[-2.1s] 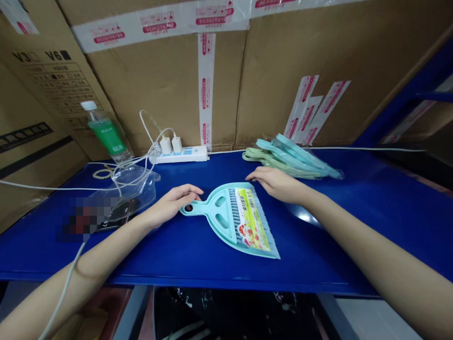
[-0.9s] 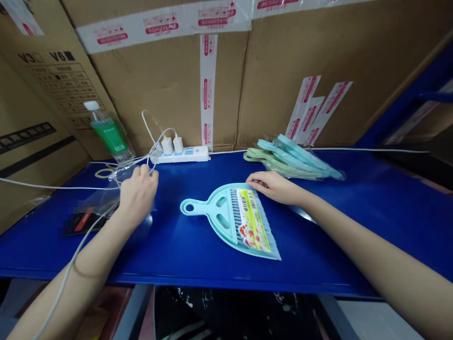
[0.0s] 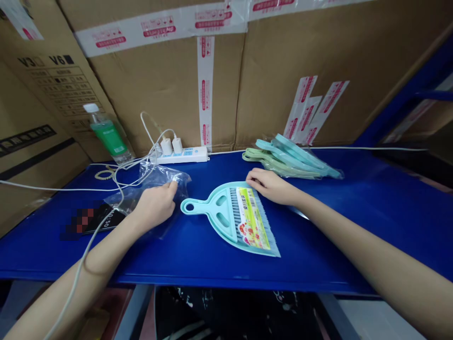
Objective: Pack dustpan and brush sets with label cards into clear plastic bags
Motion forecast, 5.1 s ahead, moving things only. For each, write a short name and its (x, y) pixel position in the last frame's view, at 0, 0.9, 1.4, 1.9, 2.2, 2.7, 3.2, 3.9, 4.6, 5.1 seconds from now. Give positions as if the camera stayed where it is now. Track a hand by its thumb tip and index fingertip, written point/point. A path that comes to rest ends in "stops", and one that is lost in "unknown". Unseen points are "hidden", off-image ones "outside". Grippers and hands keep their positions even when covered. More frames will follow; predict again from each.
light blue dustpan and brush set: (231, 214) (233, 210) (228, 208) (227, 209) (224, 199) (219, 210) (218, 210) (221, 209) stops
clear plastic bag: (154, 192) (169, 201) (174, 208) (175, 209) (178, 212) (178, 211) (181, 213) (176, 216) (192, 213) (202, 212)
yellow printed label card: (252, 218) (254, 215) (247, 211) (244, 212) (241, 202) (238, 215) (237, 215) (240, 215) stops
left hand: (166, 199)/(172, 195) (179, 200)/(184, 197) (182, 200)/(186, 196) (186, 201)/(190, 195) (186, 203)/(192, 197) (188, 203)/(192, 196) (194, 205)/(197, 199) (152, 191)/(155, 188) (173, 190)/(179, 186) (179, 195)/(183, 181)
right hand: (246, 181)/(249, 188) (241, 181)/(243, 188) (243, 178)/(241, 184) (240, 180)/(238, 184) (244, 174)/(240, 179) (237, 180)/(232, 183) stops

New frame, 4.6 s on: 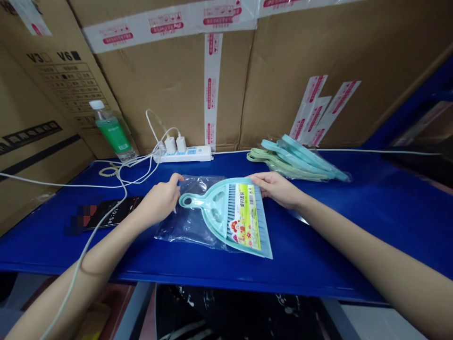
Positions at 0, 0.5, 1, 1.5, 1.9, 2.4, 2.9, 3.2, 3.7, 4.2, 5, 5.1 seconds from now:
light blue dustpan and brush set: (226, 210) (227, 211) (221, 210) (216, 209) (213, 207) (212, 208) (207, 206) (205, 206) (205, 205) (204, 208) (200, 207) (200, 207)
clear plastic bag: (196, 212) (207, 212) (203, 210) (206, 211) (206, 211) (206, 211) (207, 213) (207, 213) (208, 212) (208, 215) stops
yellow printed label card: (245, 216) (246, 216) (240, 217) (238, 215) (235, 213) (233, 213) (230, 212) (228, 212) (228, 211) (227, 215) (220, 214) (220, 214)
left hand: (177, 188)/(183, 184) (183, 193)/(187, 180) (180, 193)/(184, 181) (173, 190)/(179, 182) (171, 188)/(174, 182) (169, 187)/(171, 182) (163, 185)/(165, 181) (162, 185)/(163, 182) (166, 185)/(165, 188) (165, 185)/(166, 188) (161, 183)/(163, 186) (161, 183)/(162, 185)
right hand: (243, 181)/(237, 183) (243, 181)/(237, 183) (245, 178)/(235, 184) (246, 181)/(234, 183) (244, 185)/(235, 182) (244, 186)/(237, 184) (244, 186)/(239, 185) (242, 187)/(238, 185) (242, 185)/(236, 182) (245, 190)/(237, 188) stops

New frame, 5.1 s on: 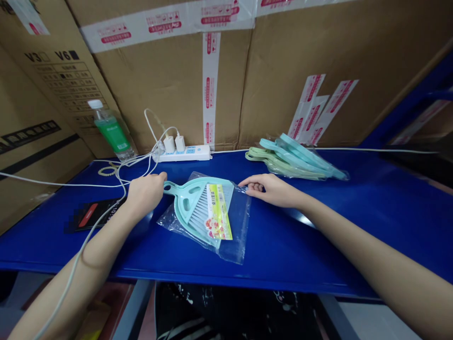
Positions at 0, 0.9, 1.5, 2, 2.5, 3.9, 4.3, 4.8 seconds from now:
light blue dustpan and brush set: (198, 206) (201, 204) (211, 202) (218, 189) stops
clear plastic bag: (208, 215) (211, 218) (219, 216) (221, 199) stops
yellow printed label card: (219, 212) (219, 215) (221, 216) (218, 202) (215, 202) (221, 198) stops
left hand: (160, 182)/(161, 184) (209, 231)/(209, 226) (205, 240)/(201, 242) (186, 201)/(190, 210) (182, 198)/(189, 205) (203, 211)/(202, 211) (199, 206)/(200, 207) (198, 205)/(200, 205)
right hand: (244, 191)/(236, 190) (240, 190)/(239, 193) (254, 199)/(262, 199) (263, 206)/(271, 207) (254, 212)/(275, 213) (242, 203)/(248, 208) (241, 207)/(248, 211) (241, 208)/(247, 212)

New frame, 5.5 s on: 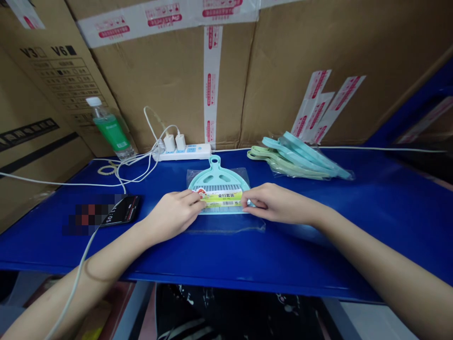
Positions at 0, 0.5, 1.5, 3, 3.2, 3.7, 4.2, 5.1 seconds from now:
left hand: (199, 208)/(203, 208) (198, 207)/(200, 209) (201, 209)/(201, 212) (204, 217)/(210, 216) (204, 216)/(210, 217) (204, 219)/(213, 218) (200, 214)/(198, 218) (196, 208)/(190, 208)
right hand: (245, 209)/(247, 214) (246, 212)/(247, 216) (240, 213)/(243, 218) (237, 217)/(225, 219) (237, 218)/(225, 220) (233, 220)/(216, 217) (236, 220)/(218, 218) (240, 223)/(217, 219)

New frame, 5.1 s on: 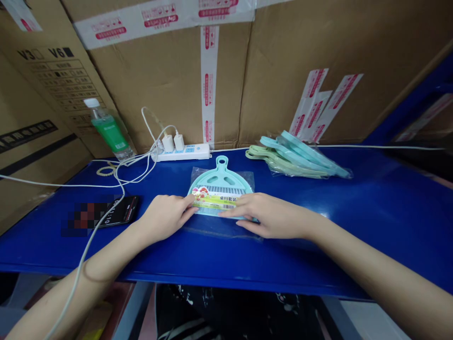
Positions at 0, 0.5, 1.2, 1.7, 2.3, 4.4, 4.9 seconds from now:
left hand: (194, 208)/(188, 209) (194, 209)/(187, 213) (195, 211)/(186, 219) (195, 211)/(186, 219) (195, 211)/(186, 218) (201, 211)/(193, 217) (202, 212)/(194, 217)
right hand: (238, 223)/(215, 219) (243, 217)/(219, 218) (246, 218)/(222, 221) (248, 216)/(222, 219) (249, 217)/(223, 220) (245, 219)/(229, 224) (245, 220)/(223, 221)

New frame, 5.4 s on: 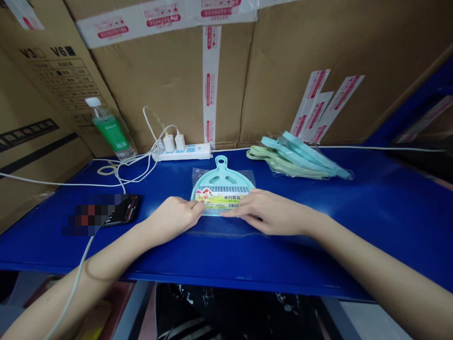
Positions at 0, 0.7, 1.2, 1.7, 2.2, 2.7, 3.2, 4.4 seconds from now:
left hand: (199, 212)/(193, 216) (202, 213)/(196, 218) (207, 214)/(202, 214) (203, 211)/(201, 214) (202, 213)/(199, 217) (205, 215)/(200, 220) (204, 216)/(198, 221) (210, 245)/(201, 223)
right hand: (242, 215)/(218, 218) (241, 216)/(217, 220) (237, 217)/(214, 220) (233, 218)/(215, 220) (234, 218)/(213, 220) (236, 220)/(216, 222) (240, 220)/(223, 223) (247, 220)/(239, 225)

